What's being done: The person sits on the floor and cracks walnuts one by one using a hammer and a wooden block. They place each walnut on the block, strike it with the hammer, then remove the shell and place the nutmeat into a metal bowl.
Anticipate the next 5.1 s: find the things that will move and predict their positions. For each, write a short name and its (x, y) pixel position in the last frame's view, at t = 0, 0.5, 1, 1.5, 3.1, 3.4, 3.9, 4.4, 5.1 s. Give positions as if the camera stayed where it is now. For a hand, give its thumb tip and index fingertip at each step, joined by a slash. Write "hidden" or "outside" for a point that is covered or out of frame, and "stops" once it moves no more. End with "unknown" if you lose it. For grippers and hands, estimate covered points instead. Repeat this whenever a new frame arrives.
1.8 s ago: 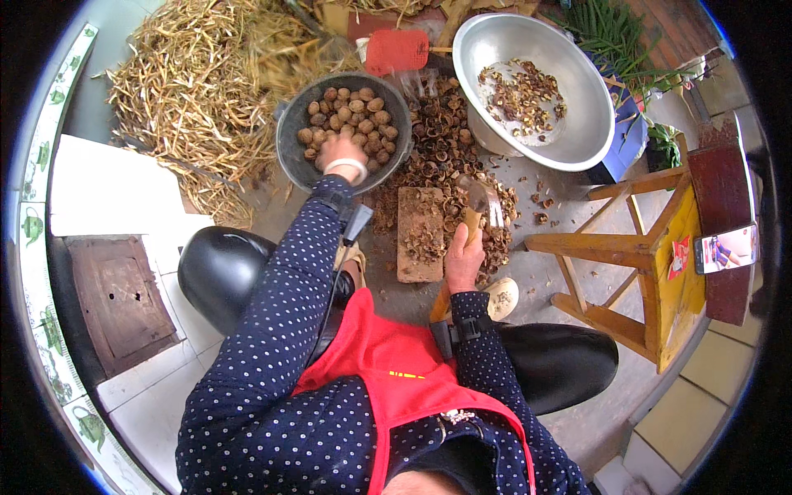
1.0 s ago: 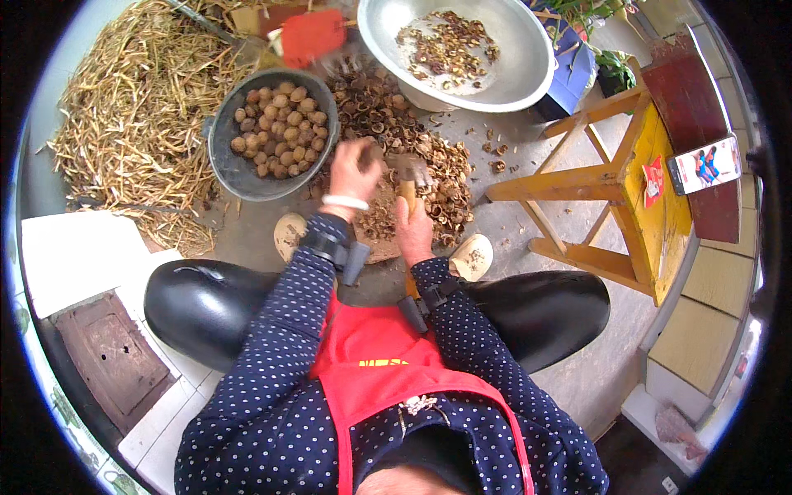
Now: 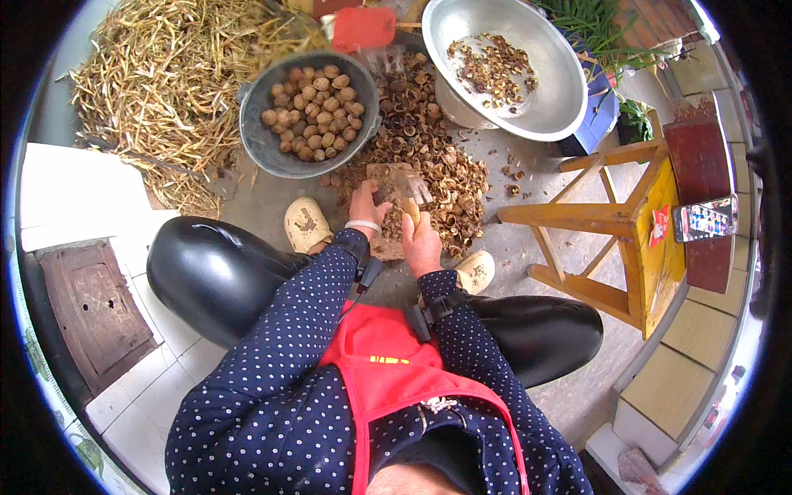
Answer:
brown walnut: hidden hidden hidden (272, 120) (384, 199) (385, 197) (383, 195) (383, 193) (392, 191)
left hand: (388, 207)/(372, 186) (394, 191)/(384, 183) (375, 86)/(378, 84) (299, 127)/(292, 118) (391, 207)/(379, 190) (390, 206)/(380, 186) (394, 205)/(378, 188) (391, 207)/(379, 187) (395, 205)/(394, 186)
right hand: (404, 217)/(417, 223) (415, 210)/(422, 218) (418, 207)/(423, 216) (414, 209)/(421, 218) (403, 226)/(415, 230) (412, 215)/(421, 223) (410, 217)/(419, 223) (402, 219)/(415, 224) (411, 220)/(423, 228)

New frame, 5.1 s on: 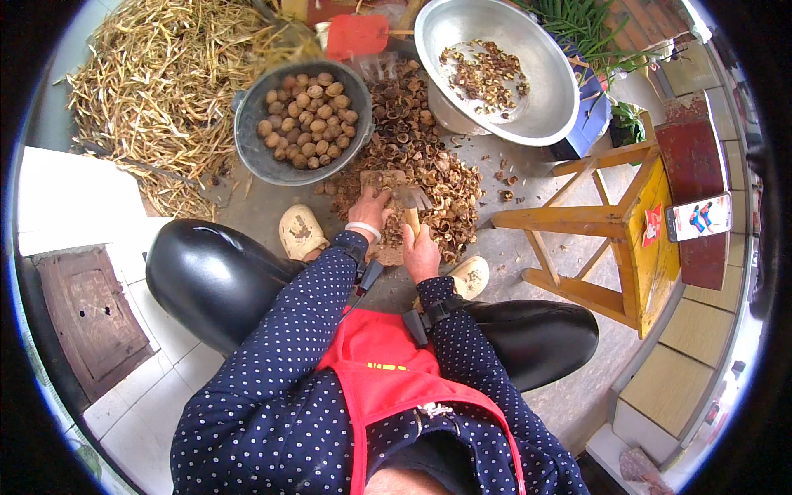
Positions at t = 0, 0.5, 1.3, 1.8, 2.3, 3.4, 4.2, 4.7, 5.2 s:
claw hammer with wooden handle: (412, 222) (407, 221) (407, 220) (413, 221) (421, 208) (412, 226) (384, 236) (322, 275) (462, 210)
left hand: (389, 212)/(388, 193) (392, 212)/(384, 194) (393, 211)/(382, 193) (392, 214)/(381, 195) (403, 198)/(403, 188) (416, 165)/(416, 172) (382, 175)/(379, 159) (286, 219)/(290, 104) (479, 153)/(455, 56)
right hand: (405, 226)/(417, 234) (402, 230)/(414, 235) (401, 230)/(414, 234) (405, 227)/(417, 234) (414, 209)/(423, 216) (673, 255)/(693, 234) (698, 267)/(720, 260) (657, 302)/(667, 293) (431, 245)/(454, 139)

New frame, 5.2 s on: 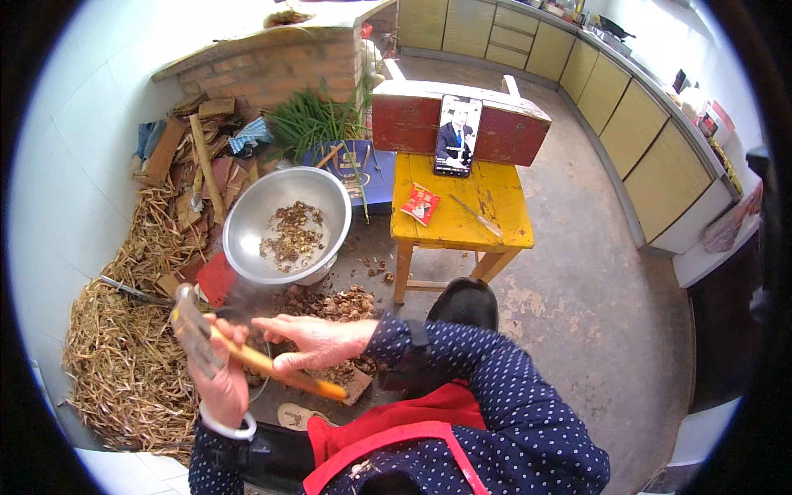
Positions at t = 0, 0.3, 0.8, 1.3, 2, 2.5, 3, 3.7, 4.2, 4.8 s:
claw hammer with wooden handle: (245, 354) (286, 322) (330, 316) (327, 335) (320, 340) (335, 349) (350, 357) (342, 367) stops
brown walnut: hidden hidden hidden hidden (235, 324) (322, 365) stops
left hand: (215, 341)/(202, 310) (273, 305)/(264, 289) (237, 336)/(237, 339) (227, 337)/(210, 341) (243, 321)/(233, 320) (330, 364)/(317, 361) stops
right hand: (276, 371)/(257, 319) (289, 340)/(287, 321) (318, 325)/(326, 329) (319, 347)/(322, 340) (317, 348)/(323, 343) (326, 356)/(331, 352) (339, 365)/(341, 363) (336, 373)/(344, 365) stops

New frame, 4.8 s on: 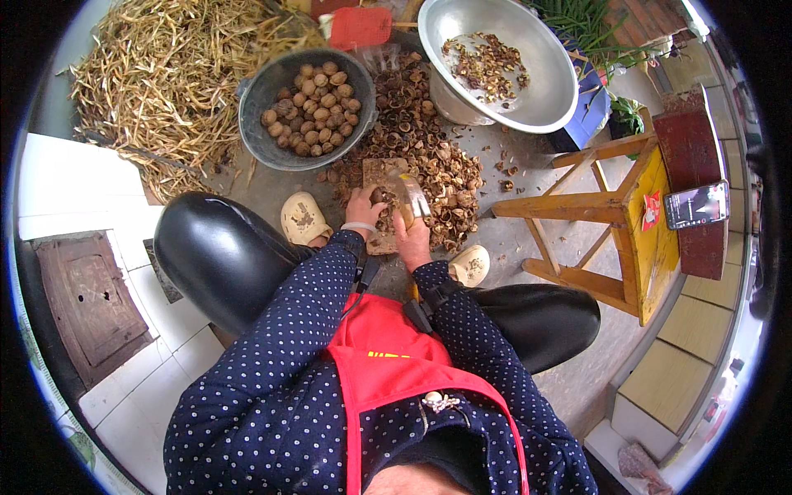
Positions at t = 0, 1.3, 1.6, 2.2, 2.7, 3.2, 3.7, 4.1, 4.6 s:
claw hammer with wooden handle: (407, 214) (400, 215) (394, 219) (432, 212) (418, 212) (413, 212) (415, 211) (400, 216) (404, 217)
left hand: (383, 203)/(372, 186) (380, 201)/(369, 185) (380, 203)/(370, 185) (411, 200)/(404, 185) (379, 192)/(369, 177) (388, 194)/(376, 175) (385, 190)/(380, 183) (382, 198)/(370, 178) (383, 203)/(371, 182)
right hand: (394, 214)/(399, 216) (388, 215)/(399, 219) (383, 221)/(395, 225) (424, 199)/(425, 200) (406, 207)/(409, 213) (397, 209)/(401, 212) (399, 207)/(403, 209) (388, 215)/(397, 218) (393, 216)/(404, 220)

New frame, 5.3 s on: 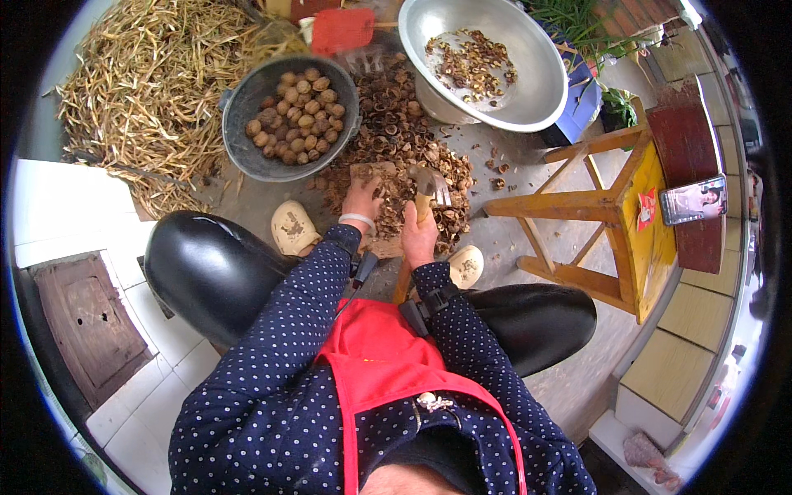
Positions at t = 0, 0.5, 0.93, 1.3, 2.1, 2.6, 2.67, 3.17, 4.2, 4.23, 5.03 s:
claw hammer with wooden handle: (421, 213) (428, 212) (425, 210) (424, 210) (424, 211) (423, 209) (424, 210) (401, 213) (424, 205) (423, 205) (421, 215)
left hand: (379, 203)/(375, 177) (384, 181)/(380, 173) (386, 202)/(381, 196) (375, 188)/(375, 186) (378, 178)/(374, 179) (447, 74)/(443, 49) (405, 76)/(404, 59) (269, 118)/(265, 113) (407, 187)/(414, 170) (406, 187)/(414, 170) (328, 78)/(323, 76)
right hand: (410, 203)/(411, 208) (417, 200)/(416, 204) (414, 199)/(416, 204) (413, 197)/(413, 204) (414, 197)/(413, 203) (414, 194)/(410, 199) (413, 195)/(409, 200) (393, 203)/(399, 206) (418, 186)/(417, 190) stops

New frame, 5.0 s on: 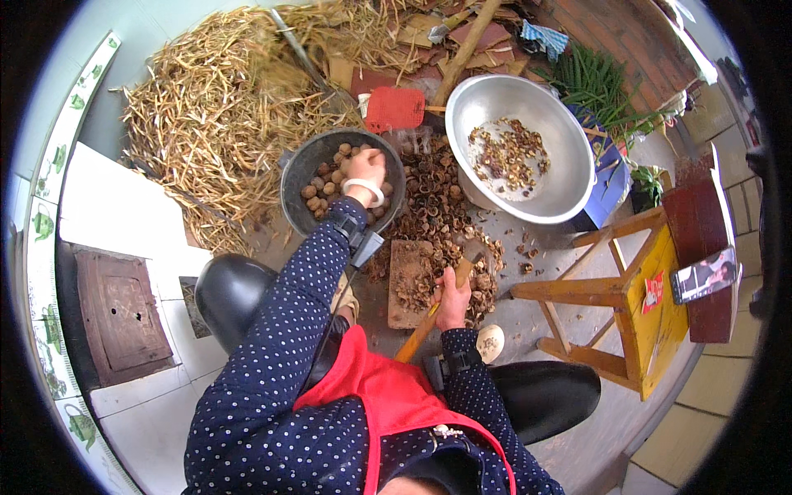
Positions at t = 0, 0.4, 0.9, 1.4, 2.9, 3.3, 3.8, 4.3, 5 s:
claw hammer with wooden handle: (450, 292) (441, 284) (447, 285) (438, 290) (423, 294) (430, 292) (425, 295) (447, 295) (456, 297)
brown walnut: hidden hidden (405, 193) (409, 265) (408, 266) (410, 266) (411, 269) (416, 265) hidden
left hand: (380, 156)/(376, 153) (346, 171)/(338, 158) (414, 201)/(409, 188) (409, 271)/(406, 255) (411, 276)/(402, 254) (411, 278)/(402, 255) (412, 279)/(404, 255) (417, 278)/(414, 258) (421, 204)/(425, 198)
right hand: (449, 269)/(447, 274) (433, 271)/(434, 271) (439, 273)/(442, 271) (427, 286)/(430, 288) (414, 294)/(425, 292) (419, 292)/(431, 291) (416, 295)/(425, 297) (438, 286)/(440, 289) (458, 274)/(458, 279)

